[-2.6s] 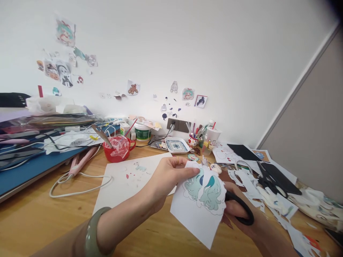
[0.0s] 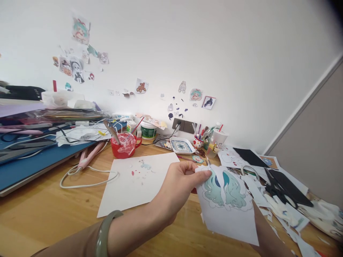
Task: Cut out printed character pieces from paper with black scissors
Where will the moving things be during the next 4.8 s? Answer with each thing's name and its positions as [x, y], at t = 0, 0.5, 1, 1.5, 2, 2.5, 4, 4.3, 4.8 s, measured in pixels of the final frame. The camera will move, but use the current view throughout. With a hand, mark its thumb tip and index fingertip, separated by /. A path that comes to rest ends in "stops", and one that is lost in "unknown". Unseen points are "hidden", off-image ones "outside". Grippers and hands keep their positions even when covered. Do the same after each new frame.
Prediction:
paper with teal character hair print: [226, 201] [201, 189] [199, 193] [197, 194] [196, 196] [197, 195] [191, 172] stops
left hand: [212, 171]/[205, 181] [206, 167]/[202, 172] [207, 170]/[201, 174] [206, 172]/[198, 175] [207, 173]/[205, 176] [209, 172]/[207, 175] [196, 167]/[193, 166] [198, 171]/[193, 169] [198, 171]/[194, 169]

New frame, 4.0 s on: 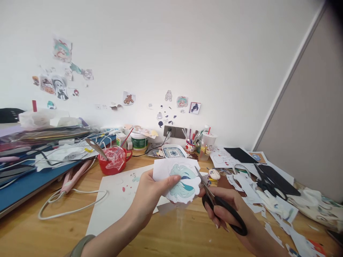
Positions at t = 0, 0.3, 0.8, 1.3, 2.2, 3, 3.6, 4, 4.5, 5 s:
black-handled scissors: [214, 199] [214, 199] [214, 199] [214, 201] [214, 205] [214, 210] [212, 210] [212, 210] [211, 210] [210, 208]
left hand: [181, 175]/[180, 174] [184, 179]/[181, 177] [183, 178]/[181, 177] [184, 178]/[181, 175] [179, 179]/[178, 175] [177, 183]/[177, 176] stops
right hand: [211, 205]/[197, 197] [216, 206]/[203, 207] [215, 205]/[205, 209] [215, 207]/[197, 198] [212, 215]/[196, 203] [209, 223]/[195, 212] [205, 223]/[192, 211] [204, 223]/[192, 211] [203, 221]/[191, 207] [203, 223]/[189, 207]

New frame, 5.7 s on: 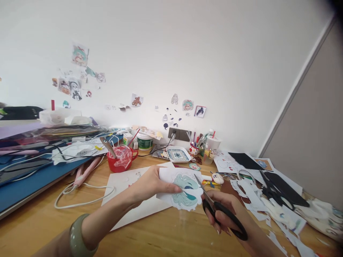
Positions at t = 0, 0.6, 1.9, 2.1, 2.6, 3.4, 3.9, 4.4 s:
paper with teal character hair print: [181, 188] [179, 201] [177, 205] [179, 205] [193, 217] [196, 215] [206, 212] [208, 211]
black-handled scissors: [214, 205] [211, 208] [210, 211] [210, 210] [222, 211] [228, 216] [232, 227] [235, 228]
left hand: [183, 190]/[184, 179] [191, 190]/[188, 192] [193, 191]/[190, 193] [194, 191]/[192, 192] [199, 196]/[198, 194] [193, 179]/[189, 181] [197, 182]/[191, 183] [198, 182]/[191, 185]
right hand: [213, 213]/[203, 210] [202, 217]/[205, 220] [201, 223]/[199, 217] [201, 220]/[200, 218] [216, 219]/[202, 216] [210, 229]/[195, 207] [201, 198]/[200, 196] [203, 201]/[199, 195]

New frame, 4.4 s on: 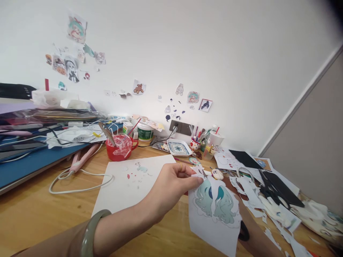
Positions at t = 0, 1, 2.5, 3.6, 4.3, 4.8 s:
paper with teal character hair print: [215, 209] [214, 209] [202, 211] [199, 211] stops
black-handled scissors: [243, 228] [242, 229] [231, 214] [229, 214] stops
right hand: [208, 197]/[203, 191] [207, 212]/[209, 195] [219, 220]/[214, 202] [225, 221]/[213, 201] stops

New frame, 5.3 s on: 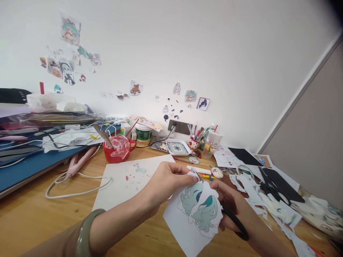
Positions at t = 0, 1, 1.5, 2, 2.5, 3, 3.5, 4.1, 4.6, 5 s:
paper with teal character hair print: [193, 212] [192, 212] [192, 212] [194, 211] [188, 211] [191, 194] [188, 180] [190, 188] stops
black-handled scissors: [225, 211] [223, 208] [223, 208] [224, 208] [222, 208] [223, 202] [221, 196] [225, 199] [222, 198] [221, 199]
left hand: [198, 178]/[196, 184] [200, 180]/[197, 183] [200, 180]/[198, 182] [201, 179]/[197, 182] [200, 180]/[195, 184] [197, 185]/[194, 183] [188, 168]/[189, 169] [192, 176]/[191, 179] stops
right hand: [215, 217]/[213, 200] [216, 218]/[212, 200] [214, 216]/[213, 200] [220, 221]/[213, 200] [214, 217]/[215, 202] [215, 213]/[219, 201] [212, 206]/[217, 193] [217, 200]/[217, 194] [215, 203]/[215, 194] [215, 212]/[216, 194]

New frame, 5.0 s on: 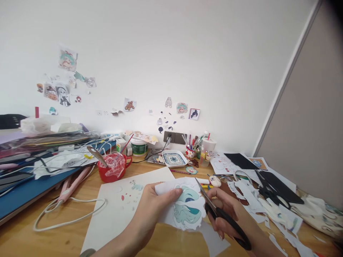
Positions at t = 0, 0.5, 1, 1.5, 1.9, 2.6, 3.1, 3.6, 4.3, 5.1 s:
paper with teal character hair print: [182, 205] [180, 204] [178, 205] [180, 206] [188, 213] [183, 214] [187, 213] [189, 214] [182, 207] [182, 189]
black-handled scissors: [215, 210] [216, 212] [215, 214] [214, 211] [218, 211] [215, 213] [217, 210] [218, 211] [216, 209] [210, 199]
left hand: [183, 189]/[183, 194] [182, 188]/[183, 193] [181, 189]/[182, 194] [183, 192]/[183, 194] [187, 201]/[187, 204] [185, 201]/[183, 202] [188, 200]/[186, 205] [188, 201]/[187, 206] [183, 195]/[178, 196] [159, 168]/[168, 173]
right hand: [210, 225]/[210, 206] [212, 228]/[210, 207] [205, 227]/[210, 209] [208, 219]/[208, 205] [207, 219]/[209, 207] [214, 224]/[209, 209] [207, 217]/[209, 206] [207, 219]/[208, 206] [209, 222]/[209, 206] [203, 206]/[206, 197]

